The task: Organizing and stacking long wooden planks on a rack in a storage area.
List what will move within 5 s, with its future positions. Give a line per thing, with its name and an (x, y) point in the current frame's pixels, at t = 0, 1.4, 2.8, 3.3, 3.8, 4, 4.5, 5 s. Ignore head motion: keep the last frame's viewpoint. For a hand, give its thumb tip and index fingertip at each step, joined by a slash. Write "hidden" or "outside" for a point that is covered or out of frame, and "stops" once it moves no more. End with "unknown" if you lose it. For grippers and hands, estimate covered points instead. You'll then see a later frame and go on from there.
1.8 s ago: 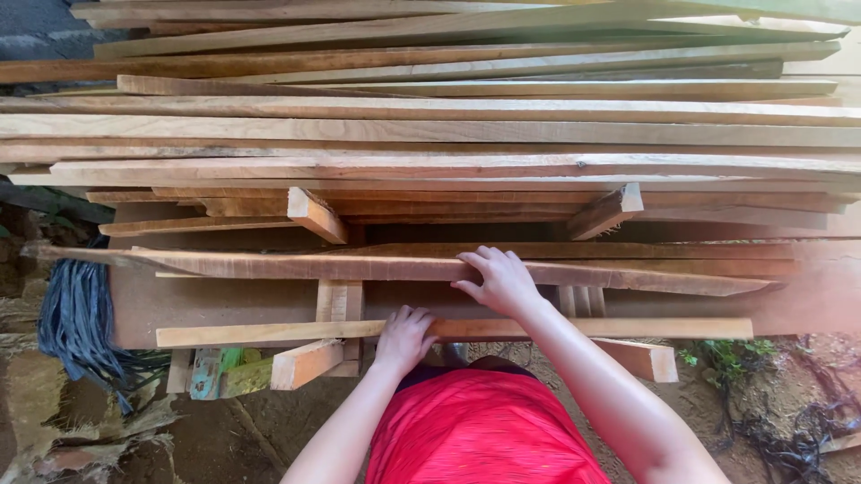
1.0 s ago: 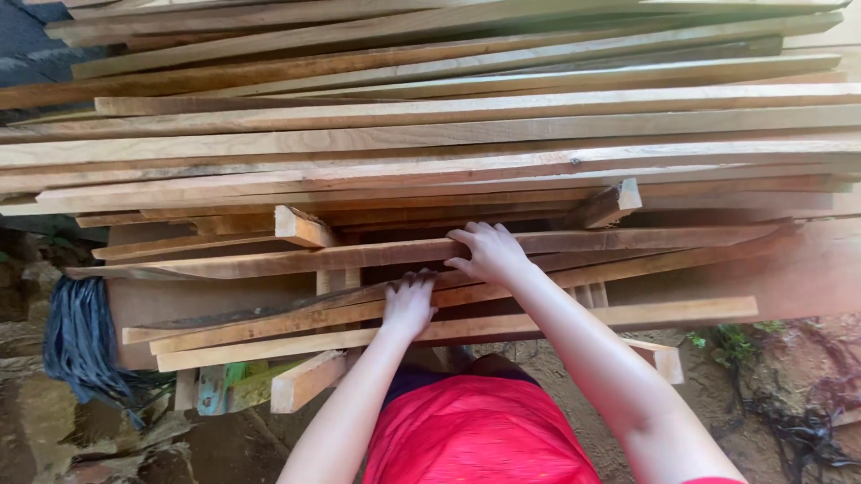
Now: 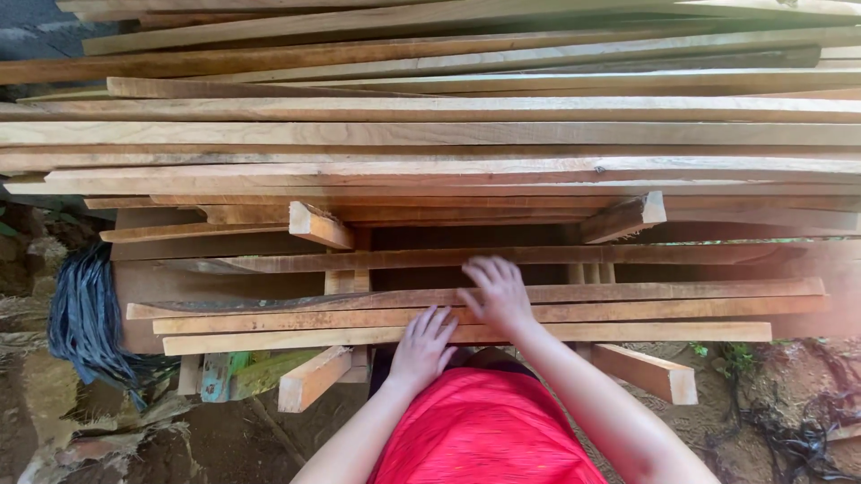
bark-edged wooden plank: (476, 296) (467, 258) stops
left hand: (454, 350)/(453, 319) (440, 352)/(443, 333) (441, 360)/(441, 334) (440, 356)/(437, 325) (431, 343)/(400, 301) (437, 349)/(407, 300) (428, 345)/(411, 304) (427, 343)/(410, 303)
right hand: (460, 293)/(467, 267) (468, 257)/(477, 238) (453, 314)/(470, 296) (451, 328)/(462, 300) (449, 329)/(461, 300) (450, 328)/(466, 301) (451, 343)/(467, 303) (457, 349)/(464, 303)

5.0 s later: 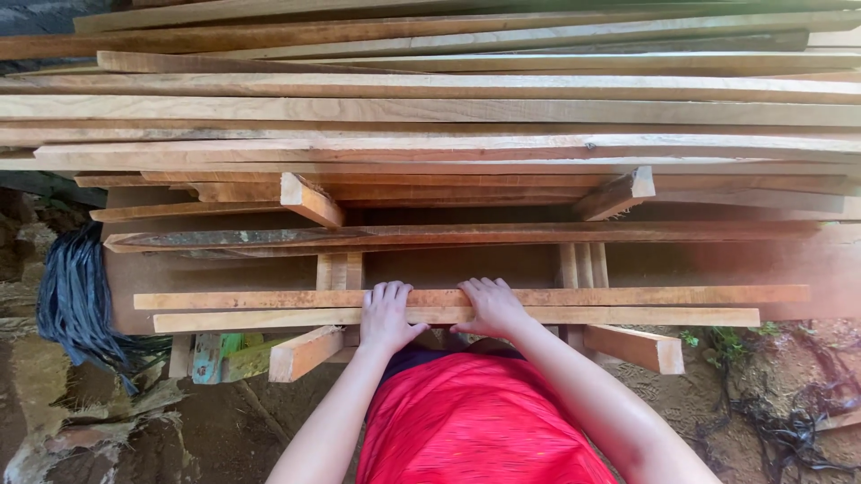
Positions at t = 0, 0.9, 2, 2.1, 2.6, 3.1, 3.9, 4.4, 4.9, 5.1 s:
bark-edged wooden plank: (461, 234) (460, 251) (460, 280) (458, 281) (453, 281) (460, 283) (462, 281) (460, 272) (467, 277) (472, 277)
left hand: (424, 326)/(408, 286) (427, 330)/(409, 285) (434, 332)/(407, 287) (430, 331)/(398, 268) (423, 329)/(395, 268) (427, 330)/(397, 269) (434, 328)/(399, 276) stops
right hand: (454, 332)/(462, 287) (466, 267)/(468, 239) (455, 300)/(471, 270) (455, 302)/(473, 273) (453, 302)/(470, 270) (459, 292)/(474, 273) (456, 302)/(476, 273) (457, 282)/(473, 266) (464, 285)/(475, 266) (465, 290)/(479, 266)

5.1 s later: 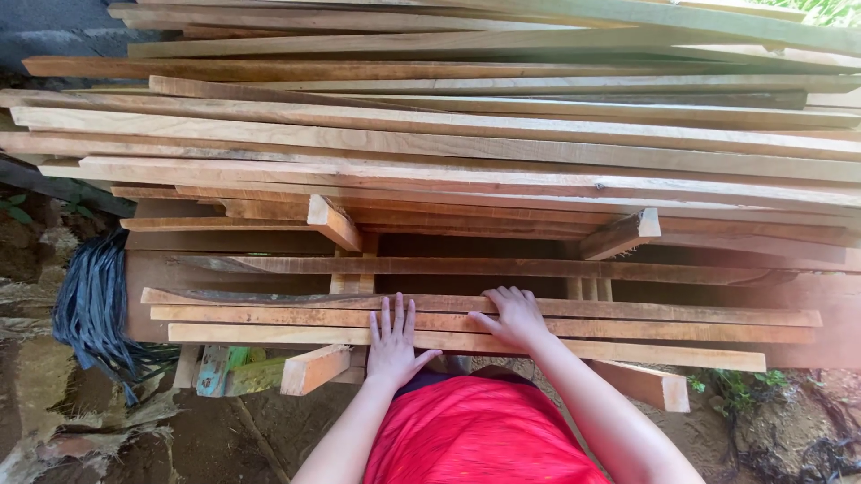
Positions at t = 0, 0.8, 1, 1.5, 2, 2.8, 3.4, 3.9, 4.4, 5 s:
dark tapered wooden plank: (484, 266) (484, 266) (484, 266) (484, 266) (484, 266) (482, 277) (480, 285) stops
left hand: (439, 353)/(408, 301) (432, 351)/(406, 288) (432, 352)/(405, 290) (430, 362)/(417, 319) (430, 362)/(418, 318) (434, 367)/(423, 317) (434, 367)/(422, 317) (434, 367)/(422, 317) (436, 355)/(425, 307) (450, 356)/(437, 294)
right hand: (473, 316)/(487, 294) (468, 322)/(485, 295) (471, 318)/(487, 294) (466, 313)/(486, 297) (460, 320)/(475, 295) (465, 291)/(484, 263) (467, 293)/(486, 275) (462, 300)/(474, 282) (456, 314)/(476, 282) (454, 316)/(474, 282)

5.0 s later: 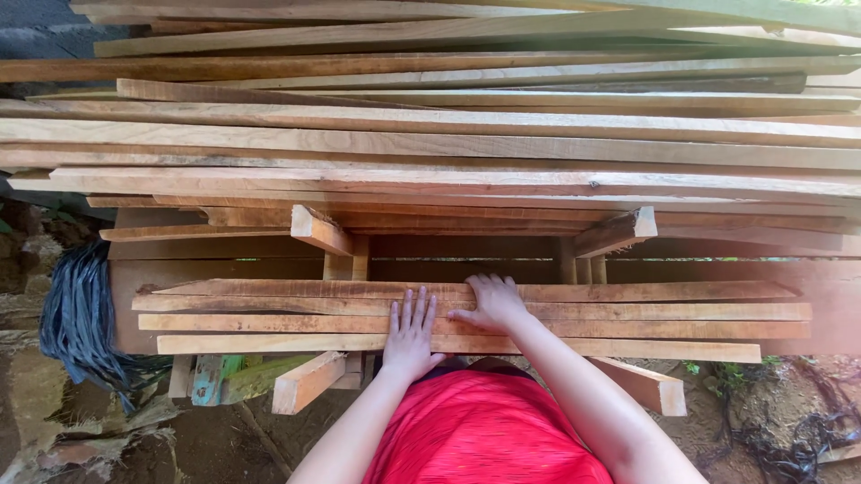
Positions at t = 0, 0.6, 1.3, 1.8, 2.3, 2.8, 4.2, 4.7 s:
long pale wooden plank: (444, 121) (444, 121) (444, 121) (444, 121) (444, 121) (444, 121) (444, 121) (464, 139)
long beige wood-grain plank: (437, 144) (437, 144) (437, 144) (437, 144) (437, 144) (437, 144) (450, 154) (455, 164)
left hand: (447, 358)/(431, 295) (444, 357)/(431, 296) (446, 357)/(433, 296) (445, 359)/(433, 296) (445, 358)/(432, 295) (441, 354)/(429, 293) (434, 169)/(416, 142) (420, 127)/(398, 122)
right hand: (449, 317)/(469, 281) (450, 318)/(469, 280) (449, 304)/(478, 293) (448, 298)/(478, 293) (461, 342)/(486, 290) (479, 356)/(483, 295) (518, 174)/(537, 151) (520, 143)/(556, 145)

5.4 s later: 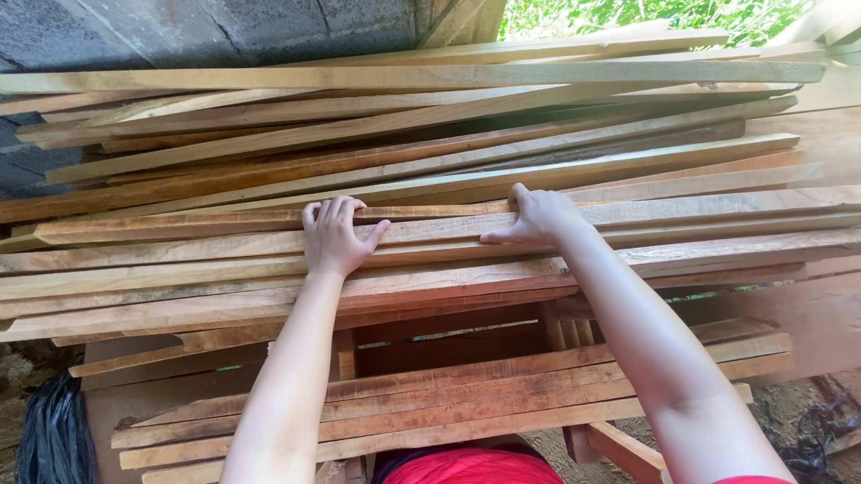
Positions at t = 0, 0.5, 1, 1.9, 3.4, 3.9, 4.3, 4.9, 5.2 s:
long pale wooden plank: (437, 229) (429, 226) (428, 234) (464, 437) (483, 444) (466, 452) (458, 454) (469, 448) (476, 441)
left hand: (388, 225)/(360, 210) (395, 230)/(361, 196) (400, 240)/(375, 222) (466, 429)/(441, 387) (432, 445)/(427, 419) (450, 451)/(422, 421) (429, 452)/(407, 431) (454, 449)/(442, 418) (456, 444)/(452, 418)
right hand: (484, 243)/(519, 205) (481, 237)/(493, 210) (479, 239)/(506, 217) (509, 428)/(515, 395) (506, 437)/(507, 407) (483, 454)/(496, 417) (501, 435)/(506, 413) (480, 406)/(487, 377) (459, 377)/(483, 355)

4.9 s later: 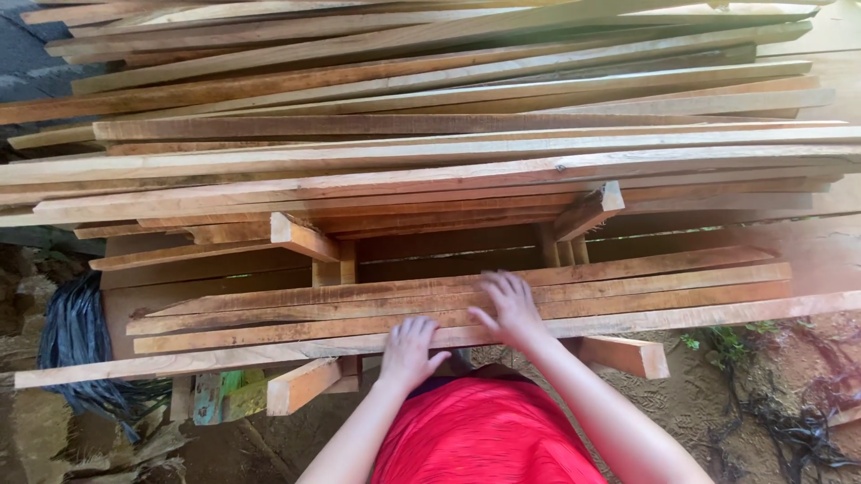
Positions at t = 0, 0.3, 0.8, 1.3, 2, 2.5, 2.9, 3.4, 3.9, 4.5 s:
left hand: (444, 352)/(434, 324) (446, 350)/(444, 325) (445, 348)/(443, 325) (447, 348)/(444, 326) (466, 345)/(463, 322) (466, 321)/(458, 306) (413, 189)/(399, 163) (409, 185)/(396, 160) (414, 185)/(401, 158) (401, 158)/(383, 134)
right hand: (470, 312)/(479, 287) (453, 290)/(478, 275) (449, 296)/(476, 281) (450, 293)/(471, 271) (449, 292)/(474, 274) (456, 275)/(467, 257) (489, 184)/(501, 159) (495, 183)/(510, 150) (487, 181)/(497, 154) (501, 160)/(510, 134)

